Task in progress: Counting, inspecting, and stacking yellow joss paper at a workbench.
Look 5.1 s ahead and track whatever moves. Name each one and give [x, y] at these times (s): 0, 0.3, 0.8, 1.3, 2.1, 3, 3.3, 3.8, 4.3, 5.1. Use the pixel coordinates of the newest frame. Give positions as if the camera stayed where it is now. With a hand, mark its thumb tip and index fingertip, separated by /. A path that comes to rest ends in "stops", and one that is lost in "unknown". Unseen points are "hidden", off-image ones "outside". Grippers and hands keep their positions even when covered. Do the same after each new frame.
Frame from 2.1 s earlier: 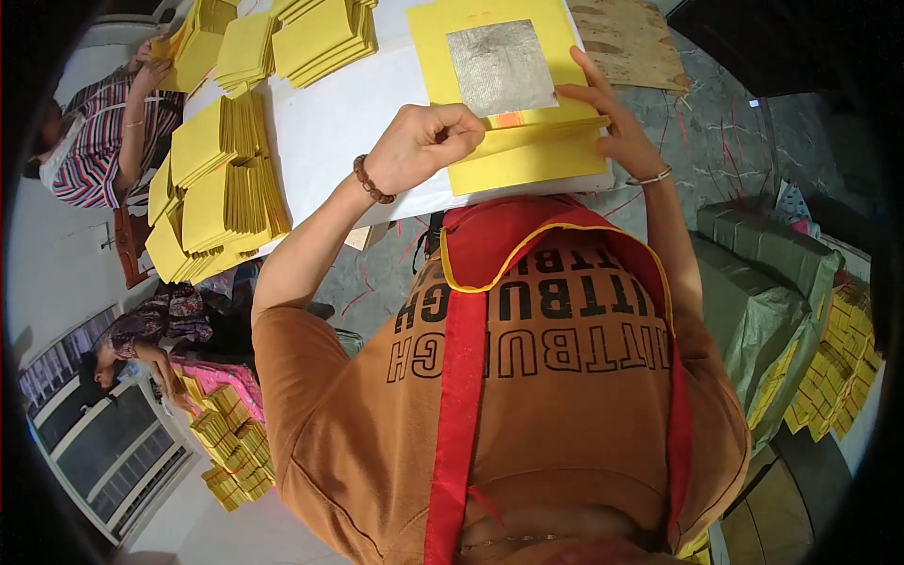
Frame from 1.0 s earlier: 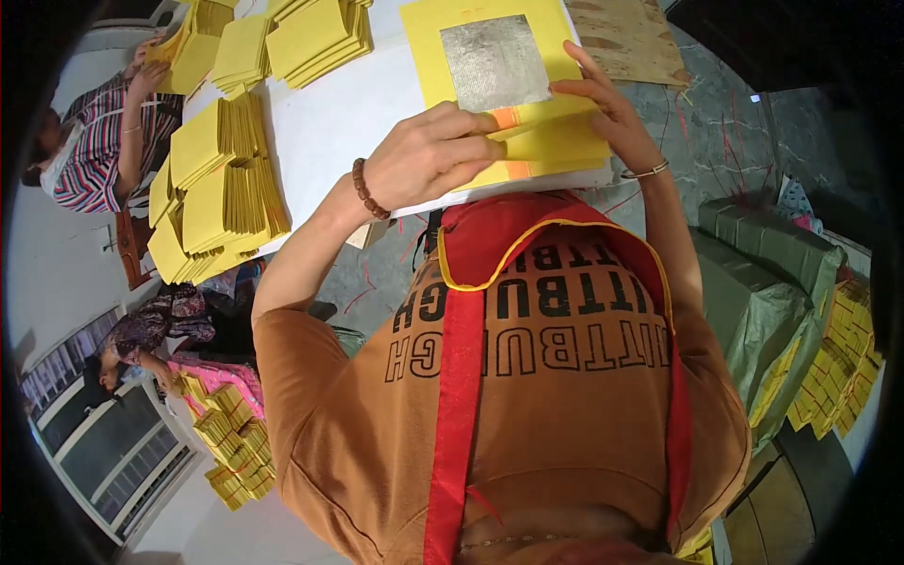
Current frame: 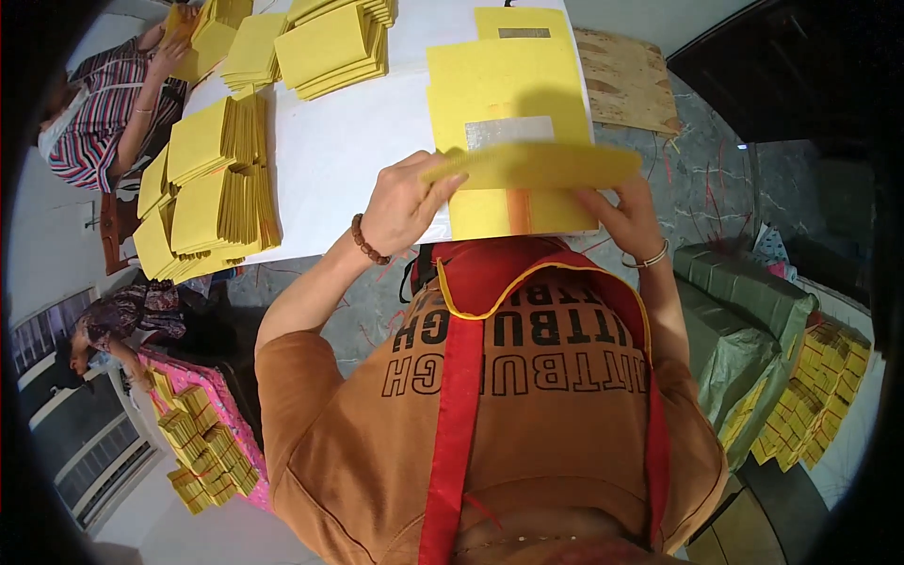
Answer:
first bunch of yellow joss paper sheets: [528, 164] [512, 127] [510, 124] [515, 128] [519, 85] [347, 54] [342, 48] [330, 47] stops
left hand: [457, 186]/[465, 175] [459, 133]/[457, 124] [456, 133]/[431, 87] [507, 198]/[523, 149] [494, 121]/[515, 84] [349, 85]/[350, 49] [338, 79]/[346, 43] [508, 222]/[536, 189] [512, 215]/[517, 205] [501, 189]/[500, 187]
right hand: [578, 197]/[576, 177] [576, 146]/[578, 119] [572, 136]/[572, 112] [564, 156]/[575, 124] [561, 181]/[618, 111] [564, 192]/[587, 131] [580, 182]/[590, 128] [567, 161]/[562, 145] [581, 149]/[561, 146] [568, 179]/[557, 158]

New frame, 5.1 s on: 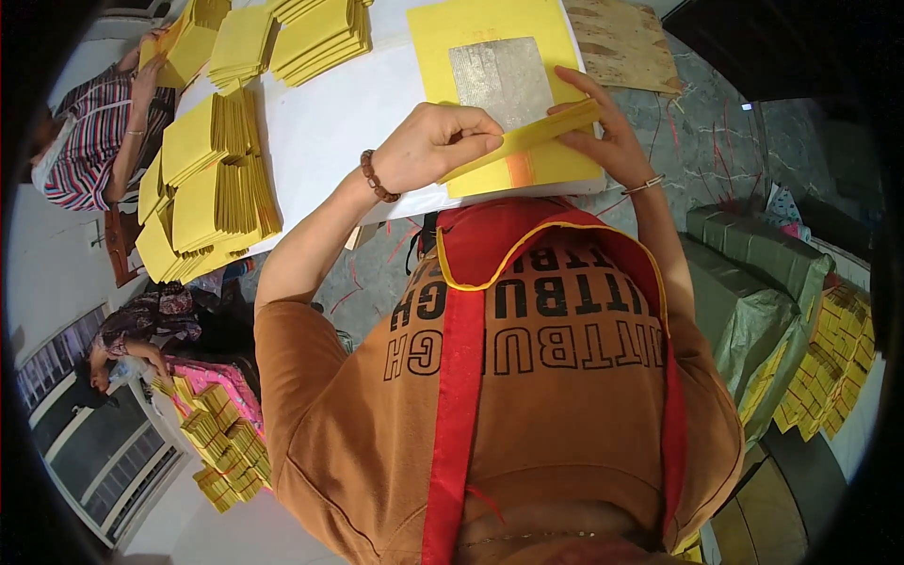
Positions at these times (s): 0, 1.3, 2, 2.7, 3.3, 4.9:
second bunch of yellow joss paper sheets: [503, 88] [497, 79] [500, 73] [504, 39] [311, 22] [293, 29]
third bunch of yellow joss paper sheets: hidden hidden hidden hidden [519, 83] [496, 63]
left hand: [494, 144]/[494, 143] [455, 84]/[452, 80] [523, 171]/[533, 103] [474, 85]/[493, 47] [305, 46]/[315, 23] [499, 158]/[505, 140]
right hand: [566, 131]/[552, 110] [555, 96]/[560, 60] [553, 92]/[560, 62] [590, 84]/[583, 65] [576, 111]/[581, 82] [579, 96]/[560, 90]

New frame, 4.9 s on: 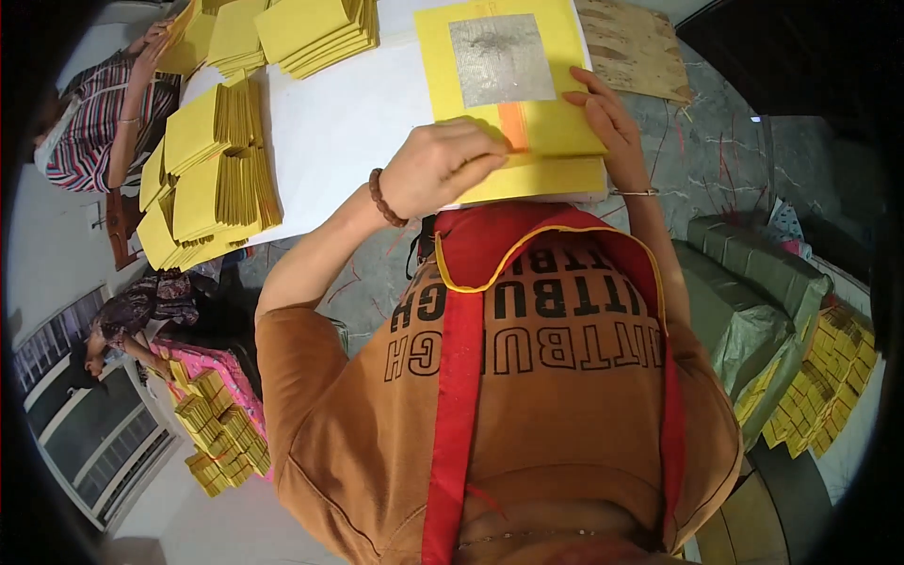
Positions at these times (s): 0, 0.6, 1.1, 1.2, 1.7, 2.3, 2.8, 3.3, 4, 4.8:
third bunch of yellow joss paper sheets: [503, 68] [502, 68] [501, 69] [500, 70] [501, 71] [503, 68] [509, 92] [510, 91] [511, 91] [530, 78]
left hand: [500, 169]/[508, 150] [508, 206]/[529, 165] [495, 203]/[517, 163] [495, 196]/[510, 162] [489, 165]/[492, 162] [483, 150]/[483, 132] [447, 145]/[474, 121] [449, 112]/[442, 84] [489, 131]/[493, 79] [505, 111]/[528, 75]
right hand: [585, 108]/[566, 100] [568, 143]/[562, 104] [575, 133]/[564, 103] [580, 129]/[566, 104] [592, 123]/[571, 105] [569, 134]/[564, 106] [584, 134]/[581, 116] [572, 108]/[577, 83] [571, 108]/[573, 85] [609, 100]/[598, 65]

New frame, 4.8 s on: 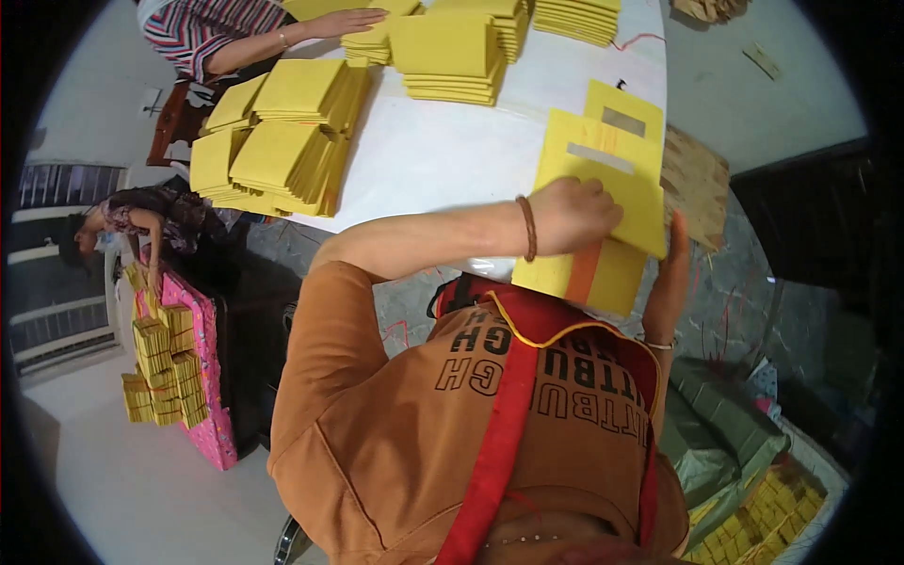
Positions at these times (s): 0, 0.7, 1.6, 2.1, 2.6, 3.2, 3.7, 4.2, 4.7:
third bunch of yellow joss paper sheets: [621, 209] [455, 49] [451, 53] [479, 76] stops
left hand: [585, 221]/[615, 201] [433, 67]/[466, 50] [446, 86]/[469, 51] [556, 291]/[588, 251] [568, 268]/[569, 260] [562, 251]/[558, 253] [565, 276]/[593, 272] [552, 298]/[586, 274] [559, 270]/[586, 268]
right hand: [667, 247]/[669, 212] [664, 256]/[650, 233] [640, 260]/[652, 231] [628, 241]/[632, 226] [647, 241]/[633, 227] [628, 274]/[631, 237] [617, 270]/[625, 239] [628, 262]/[624, 238] [624, 271]/[625, 244]

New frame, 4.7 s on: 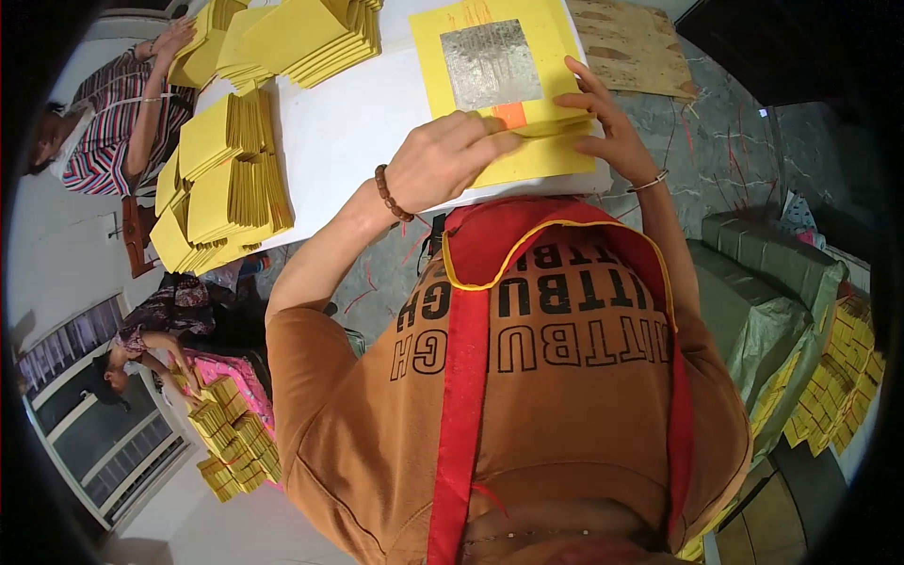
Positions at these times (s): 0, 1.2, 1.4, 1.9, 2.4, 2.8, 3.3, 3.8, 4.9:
fourth bunch of yellow joss paper sheets: [492, 68] [493, 70] [493, 71] [494, 69] [508, 107] [507, 77] [506, 82] [511, 78] [354, 172]
left hand: [492, 159]/[518, 143] [496, 183]/[521, 156] [496, 186]/[517, 152] [484, 157]/[489, 128] [444, 153]/[471, 131] [449, 96]/[433, 71] [451, 99]/[453, 70] [508, 145]/[513, 93] [339, 163]/[340, 161]
right hand: [574, 132]/[557, 104] [571, 127]/[558, 104] [571, 125]/[558, 103] [566, 124]/[559, 105] [575, 142]/[565, 124] [561, 97]/[561, 70] [561, 94]/[560, 67] [544, 109]/[552, 59] [398, 13]/[383, 8]

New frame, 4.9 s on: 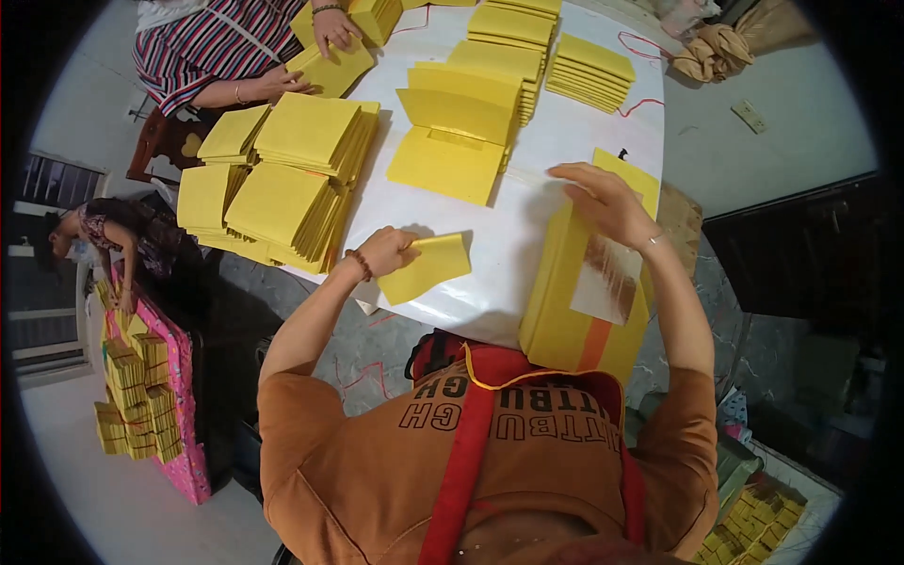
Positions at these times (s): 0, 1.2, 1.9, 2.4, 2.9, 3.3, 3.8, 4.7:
third bunch of yellow joss paper sheets: [445, 165] [480, 129] hidden hidden hidden hidden hidden hidden
fourth bunch of yellow joss paper sheets: [425, 267] [472, 100] [470, 118] [488, 118] [451, 153] [462, 189] [472, 191] [467, 184]
stack of folded yellow joss paper: [460, 121] [472, 142] [470, 141] [484, 139] [449, 138] [459, 165] [468, 164] [457, 161]
left hand: [419, 253]/[418, 248] [445, 103]/[451, 90] [462, 142]/[479, 122] [461, 121]/[437, 125] [432, 154]/[413, 127] [438, 214]/[401, 145] [442, 210]/[417, 149] [424, 196]/[430, 179]
right hand: [573, 185]/[561, 165] [506, 125]/[507, 124] [514, 114]/[513, 122] [505, 128]/[512, 145] [470, 142]/[484, 114] [493, 194]/[489, 127] [497, 197]/[484, 152] [492, 186]/[487, 148]

